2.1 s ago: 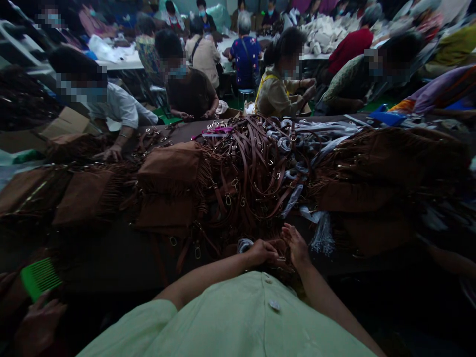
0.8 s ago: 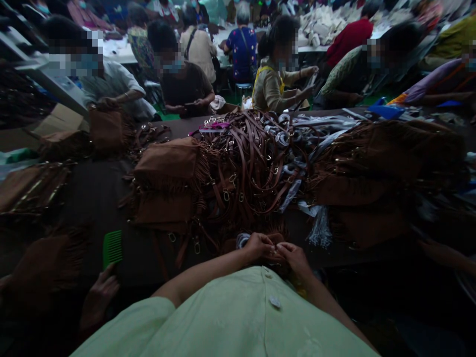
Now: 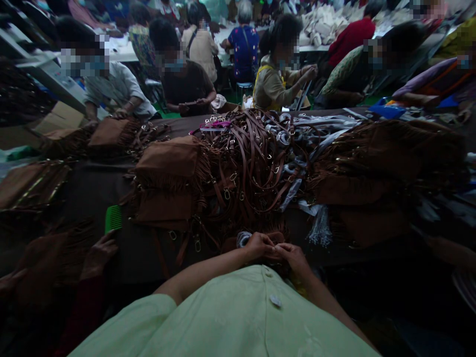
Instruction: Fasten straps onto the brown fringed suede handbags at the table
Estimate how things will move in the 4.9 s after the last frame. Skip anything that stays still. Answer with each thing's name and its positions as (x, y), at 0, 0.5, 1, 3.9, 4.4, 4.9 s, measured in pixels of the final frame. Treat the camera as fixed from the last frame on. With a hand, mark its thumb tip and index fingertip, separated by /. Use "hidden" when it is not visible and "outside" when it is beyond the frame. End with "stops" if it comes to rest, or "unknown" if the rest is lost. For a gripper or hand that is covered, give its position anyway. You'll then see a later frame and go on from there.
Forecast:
brown fringed suede handbag: (265, 245) (263, 245) (253, 253) (259, 238) stops
left hand: (275, 250)/(273, 248) (276, 255)/(276, 252) (248, 240)/(249, 235) unknown
right hand: (276, 248)/(273, 248) (275, 253)/(273, 253) (273, 252)/(271, 254) (252, 260)/(252, 257) (259, 255)/(258, 255) (298, 246)/(297, 243)

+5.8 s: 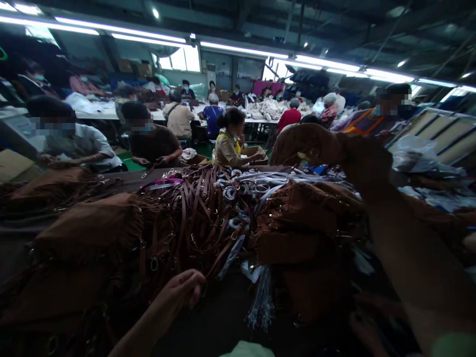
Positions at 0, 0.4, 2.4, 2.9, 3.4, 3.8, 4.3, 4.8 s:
brown fringed suede handbag: (91, 226) (91, 226) (144, 308) (150, 319) (171, 342) (179, 337) (182, 337) (195, 326)

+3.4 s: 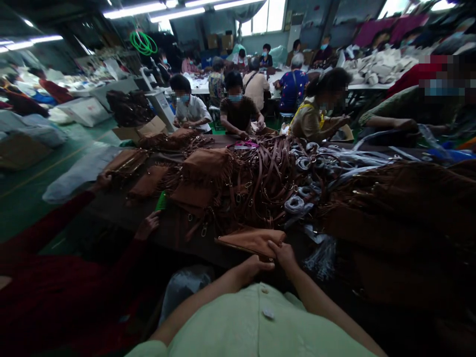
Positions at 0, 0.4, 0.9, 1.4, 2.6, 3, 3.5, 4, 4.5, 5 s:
brown fringed suede handbag: (253, 243) (257, 244) (256, 246) (265, 244) (254, 243) (253, 241) (256, 240) (260, 242) (253, 240) (250, 241)
left hand: (267, 257)/(271, 256) (252, 257)/(252, 260) (227, 240)/(225, 234) (248, 236)/(250, 238) unknown

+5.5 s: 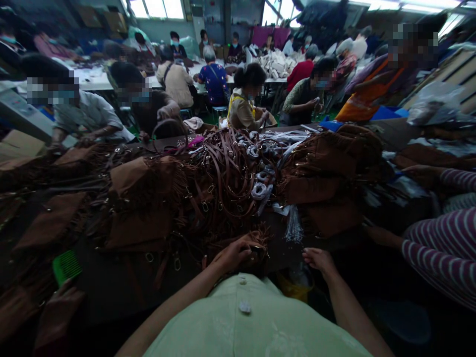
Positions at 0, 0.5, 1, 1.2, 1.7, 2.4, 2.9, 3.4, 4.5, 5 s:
left hand: (253, 252)/(256, 251) (253, 253)/(254, 252) (252, 252)/(253, 252) (252, 253)/(251, 255) (251, 253)/(250, 253) (251, 252)/(250, 253) (250, 253)/(250, 252) (249, 254)/(250, 252) (254, 249)/(253, 243) (258, 192)/(255, 189)

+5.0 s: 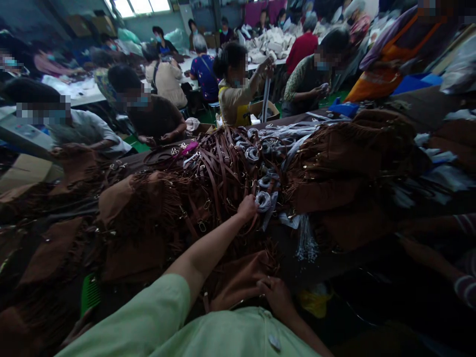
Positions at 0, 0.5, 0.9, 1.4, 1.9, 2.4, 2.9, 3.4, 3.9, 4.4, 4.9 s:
coiled strap in white wrapping: (263, 201) (255, 229) (226, 276) (217, 270) (216, 268) (219, 270) (219, 273) (221, 272) stops
left hand: (260, 206)/(256, 202) (252, 228)/(255, 220) (225, 273)/(231, 265) (238, 270)/(242, 267) (237, 270)/(241, 268) (243, 277)/(246, 275) (246, 276)/(245, 275) (247, 270)/(247, 270) (249, 271)/(250, 269) (249, 276)/(252, 272) (250, 278)/(252, 275)
right hand: (260, 282)/(257, 292) (260, 280)/(260, 290) (253, 279)/(254, 288) (248, 277)/(250, 285) (246, 278)/(248, 285) (246, 278)/(248, 286) (247, 282)/(245, 282) (251, 271)/(251, 272) (248, 270)/(250, 269) (248, 277)/(251, 276) (250, 279)/(252, 277)

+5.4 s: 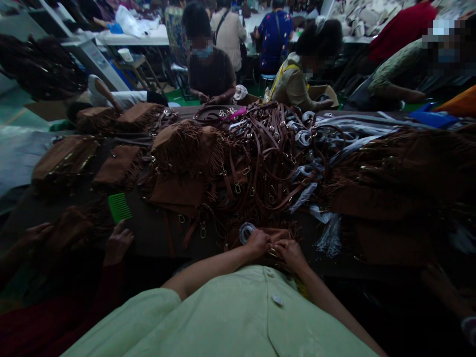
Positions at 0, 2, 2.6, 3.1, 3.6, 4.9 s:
brown fringed suede handbag: (268, 246) (279, 230) (261, 226) (267, 223) (268, 227) (260, 230)
coiled strap in white wrapping: (248, 233) (269, 244) hidden hidden hidden hidden
left hand: (271, 246)/(273, 246) (270, 223)/(271, 221) unknown
right hand: (275, 246)/(273, 250) (281, 244)/(279, 236) (268, 242)/(267, 240) (269, 230)/(267, 225) (251, 251)/(253, 246) (296, 253)/(295, 258)

